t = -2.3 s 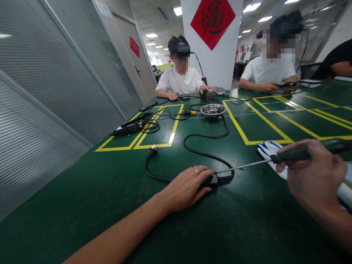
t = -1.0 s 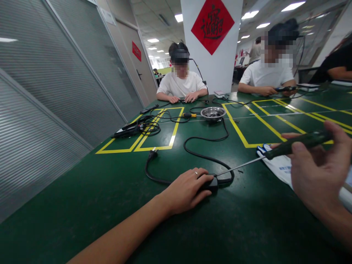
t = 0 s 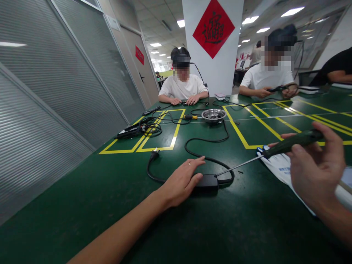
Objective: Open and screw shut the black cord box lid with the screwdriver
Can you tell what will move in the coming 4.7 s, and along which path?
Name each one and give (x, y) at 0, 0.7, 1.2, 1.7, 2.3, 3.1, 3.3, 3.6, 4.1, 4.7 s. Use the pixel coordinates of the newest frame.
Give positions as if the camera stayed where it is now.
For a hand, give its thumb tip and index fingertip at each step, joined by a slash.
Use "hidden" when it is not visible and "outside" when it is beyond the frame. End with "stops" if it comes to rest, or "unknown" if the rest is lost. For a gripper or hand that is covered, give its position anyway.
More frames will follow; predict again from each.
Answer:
green-handled screwdriver: (269, 153) (270, 152) (287, 152) (311, 153) (297, 150) (255, 161) (254, 162) (252, 164) (260, 160) (253, 170)
left hand: (203, 176)/(209, 163) (209, 186)/(212, 166) (208, 185)/(212, 171) (200, 192)/(200, 177) (203, 193)/(202, 175) (203, 193)/(205, 176) (203, 193)/(205, 177) (201, 190)/(204, 173) (197, 180)/(201, 178) (202, 191)/(201, 179)
right hand: (294, 148)/(318, 124) (295, 146)/(319, 123) (314, 137)/(323, 129) (329, 133)/(349, 125) (326, 131)/(341, 128) (270, 149)/(274, 146) (268, 150)/(273, 147) (265, 152)/(272, 146) (277, 149)/(283, 139) (280, 169)/(307, 137)

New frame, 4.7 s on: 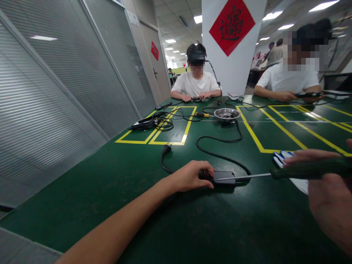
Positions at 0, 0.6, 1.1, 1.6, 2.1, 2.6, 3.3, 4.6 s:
green-handled screwdriver: (278, 174) (278, 172) (277, 170) (290, 153) (249, 162) (278, 175) (280, 185) (281, 185)
black cord box lid: (224, 177) (224, 177) (224, 177) (224, 177) (218, 174) (192, 164) (196, 161) hidden
black cord box base: (224, 186) (224, 185) (224, 185) (224, 186) (220, 182) (194, 171) (197, 168) (193, 171)
black power cord with circuit board: (224, 180) (224, 180) (224, 180) (224, 180) (218, 177) (193, 166) (196, 164) (192, 166)
left hand: (215, 189)/(214, 177) (216, 190)/(214, 178) (215, 189)/(215, 177) (215, 190)/(215, 175) (219, 186)/(227, 168) (199, 174)/(200, 163) (203, 172)/(204, 158) (194, 172)/(194, 163)
right hand: (313, 176)/outside (318, 169)/(338, 143) (303, 163)/(326, 141) (318, 148)/(324, 148) (270, 162)/(268, 160) (283, 189)/(284, 178) (277, 202)/(284, 179) unknown

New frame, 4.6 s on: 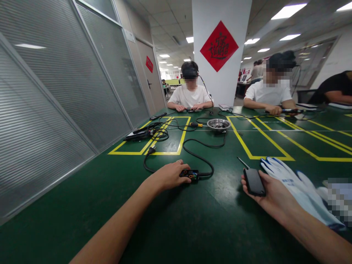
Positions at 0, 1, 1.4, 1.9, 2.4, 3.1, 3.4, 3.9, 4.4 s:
black cord box lid: hidden (231, 162) (231, 162) (231, 162) (231, 162) (233, 163) (235, 167) (237, 160) (208, 175)
black cord box base: (190, 180) (190, 176) (203, 177) (218, 191) (218, 195) (217, 194) stops
black power cord with circuit board: (190, 175) (188, 156) (190, 158) (212, 178) (218, 190) (218, 191) (216, 192) (214, 188) (215, 189)
left hand: (192, 181)/(191, 172) (193, 158)/(189, 152) (194, 161)/(191, 155) (216, 185)/(213, 175) (216, 200)/(220, 185) (216, 200)/(229, 184) (214, 201)/(227, 185) (219, 197)/(222, 175) (214, 185)/(218, 168)

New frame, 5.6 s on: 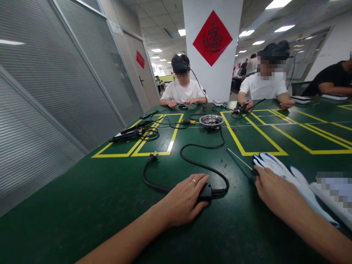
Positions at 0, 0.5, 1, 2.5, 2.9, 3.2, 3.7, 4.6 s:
green-handled screwdriver: (255, 172) (262, 145) (272, 143) (272, 166) (269, 168) (267, 168) stops
left hand: (207, 204)/(212, 178) (206, 204)/(214, 189) (205, 202)/(213, 188) (206, 202)/(211, 190) stops
right hand: (259, 178)/(256, 170) (263, 163)/(268, 144) (289, 151)/(301, 140) (297, 155)/(297, 159) (289, 156)/(288, 159) (288, 156)/(284, 159) (286, 157)/(283, 161) (278, 158)/(293, 146)

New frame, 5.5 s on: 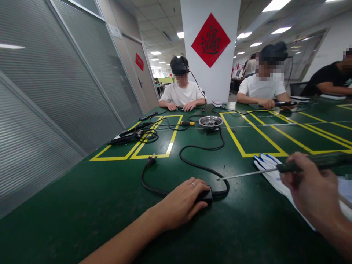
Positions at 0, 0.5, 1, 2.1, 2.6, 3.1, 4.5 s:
green-handled screwdriver: (282, 168) (272, 166) (284, 166) (263, 181) (269, 177) (268, 178) (260, 184)
black cord box lid: (202, 193) (198, 193) (211, 186) stops
black cord box base: (203, 200) (200, 201) (211, 194) stops
black power cord with circuit board: (202, 196) (199, 195) (211, 188) stops
left hand: (207, 205)/(212, 193) (193, 205)/(197, 189) (201, 199)/(203, 186) (198, 192)/(202, 188) (196, 191)/(202, 191) (199, 193)/(205, 191) (202, 194)/(206, 192)
right hand: (293, 155)/(292, 163) (279, 159)/(278, 163) (294, 157)/(293, 163) (272, 175)/(269, 179) (281, 167)/(277, 171) (282, 168)/(278, 172) (297, 182)/(323, 152)

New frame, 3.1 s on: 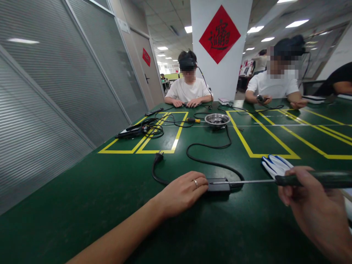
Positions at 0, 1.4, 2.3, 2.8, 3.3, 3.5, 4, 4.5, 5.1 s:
green-handled screwdriver: (280, 180) (272, 187) (274, 182) (290, 178) (285, 160) (257, 174) (254, 185) stops
black cord box lid: (217, 184) (218, 184) (217, 184) (217, 185) (213, 186) (207, 188) (183, 175) (184, 172) (222, 208)
black cord box base: (217, 192) (218, 192) (218, 192) (218, 193) (214, 195) (208, 197) (185, 182) stops
black power cord with circuit board: (217, 187) (218, 187) (218, 187) (218, 187) (213, 189) (207, 191) (184, 177) stops
left hand: (205, 191)/(211, 190) (207, 192)/(211, 191) (207, 191)/(212, 189) (207, 191)/(212, 188) (212, 201)/(218, 179) (210, 203)/(214, 179) (188, 183)/(187, 173) (188, 180)/(191, 168) (233, 237)/(228, 195)
right hand: (296, 171)/(291, 175) (315, 188)/(349, 157) (307, 183)/(327, 155) (316, 159)/(316, 149) (316, 158)/(314, 159) (265, 191)/(258, 178) (245, 221)/(245, 197) (244, 213)/(244, 193) (237, 225)/(230, 192)

